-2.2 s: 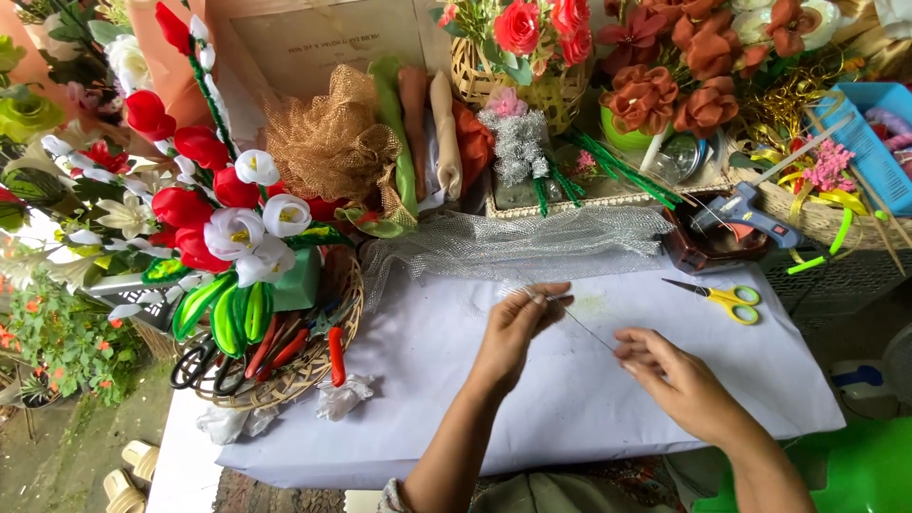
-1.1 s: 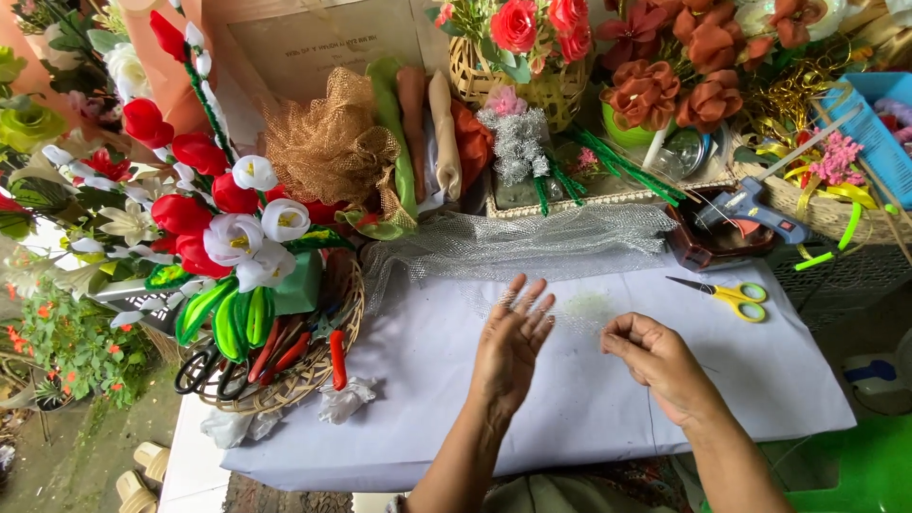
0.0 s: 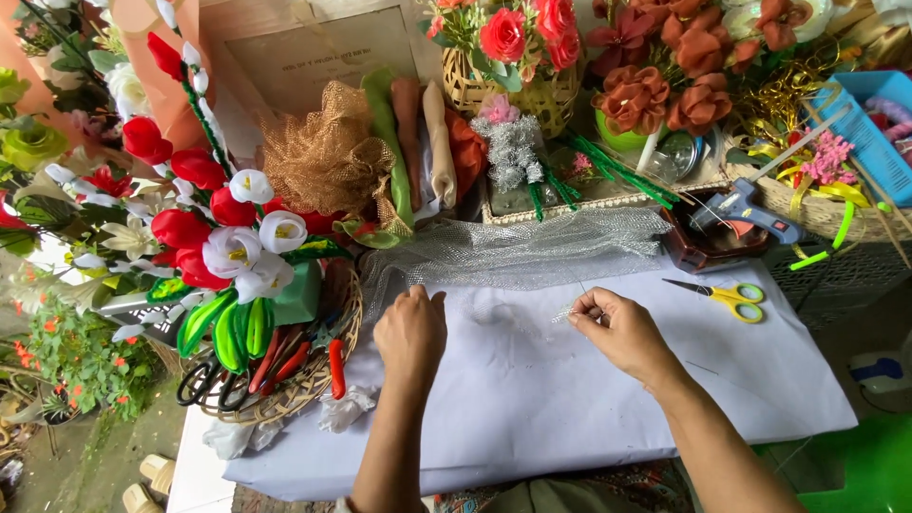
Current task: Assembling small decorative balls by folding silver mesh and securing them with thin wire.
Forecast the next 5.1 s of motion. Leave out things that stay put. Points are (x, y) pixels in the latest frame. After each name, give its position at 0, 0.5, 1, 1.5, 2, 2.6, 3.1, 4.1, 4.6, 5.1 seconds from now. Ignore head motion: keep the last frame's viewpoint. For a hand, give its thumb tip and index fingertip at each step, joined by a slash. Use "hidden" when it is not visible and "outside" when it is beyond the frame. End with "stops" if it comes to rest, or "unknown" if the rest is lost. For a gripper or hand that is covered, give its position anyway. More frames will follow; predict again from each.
small silver mesh strip: (553, 313) (523, 327) (504, 302) (512, 302) (510, 302) (515, 307) (515, 302) (558, 336) stops
thin wire: (584, 292) (565, 301) (592, 332) (591, 342) (566, 344) (578, 322) (576, 297) hidden hidden hidden
red fabric bundle: (316, 222) (316, 222) (316, 222) (316, 222) (316, 222) (316, 222) (316, 222) (316, 222) (316, 222) (268, 213)
left hand: (446, 302)/(427, 308) (551, 331)/(563, 329) (508, 295)/(518, 284) (543, 311)/(540, 290) (542, 303)/(537, 306) (551, 316)/(550, 315) (558, 332)/(560, 307) (353, 190)/(347, 185) (338, 184)/(318, 175) (303, 195)/(288, 190)
right hand: (577, 322)/(573, 318) (560, 346)/(558, 344) (613, 369)/(593, 346) (607, 369)/(590, 347) (590, 359)/(574, 352) (593, 340)/(580, 331) (566, 325)/(566, 326) (574, 372)/(573, 371) (571, 372)/(572, 372) (568, 378)/(568, 376)

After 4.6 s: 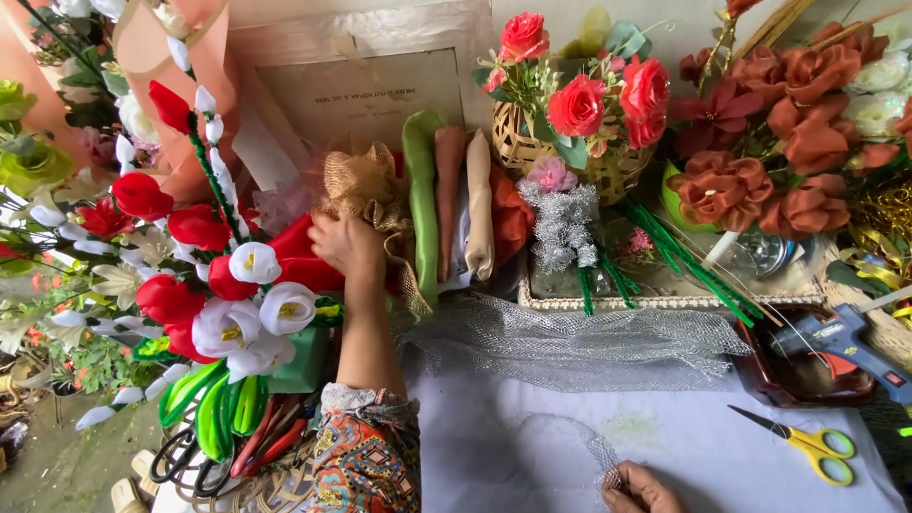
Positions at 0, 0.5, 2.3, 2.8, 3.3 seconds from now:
gold mesh bundle: (365, 194) (354, 208) (386, 166) (386, 166) (408, 173)
red fabric bundle: (302, 256) (282, 262) (288, 208) (282, 219) (308, 242)
pale pink tulle: (285, 204) (285, 204) (285, 124) (279, 125) (316, 164)
left hand: (364, 234)/(343, 221) (324, 244)/(309, 235) (342, 181)/(333, 160) (356, 214)/(322, 174) (392, 223)/(393, 201)

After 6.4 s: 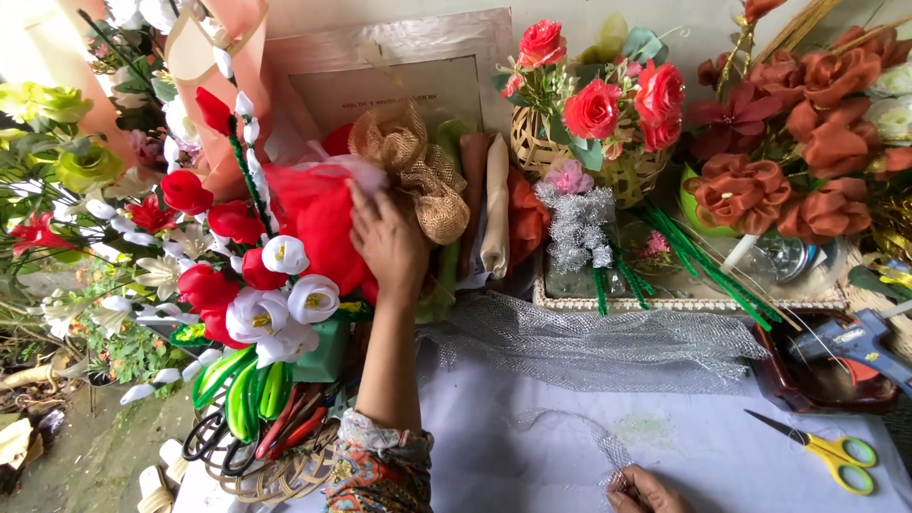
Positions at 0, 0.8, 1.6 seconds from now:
small silver mesh strip: (604, 440) (616, 451) (608, 481)
red fabric bundle: (322, 221) (362, 275) (362, 275)
pale pink tulle: (349, 171) (318, 212) (318, 212)
left hand: (406, 218)/(370, 186) (514, 352)/(504, 340) (607, 492)/(619, 462)
right hand: (610, 496)/(610, 495) (630, 496)/(627, 495) outside

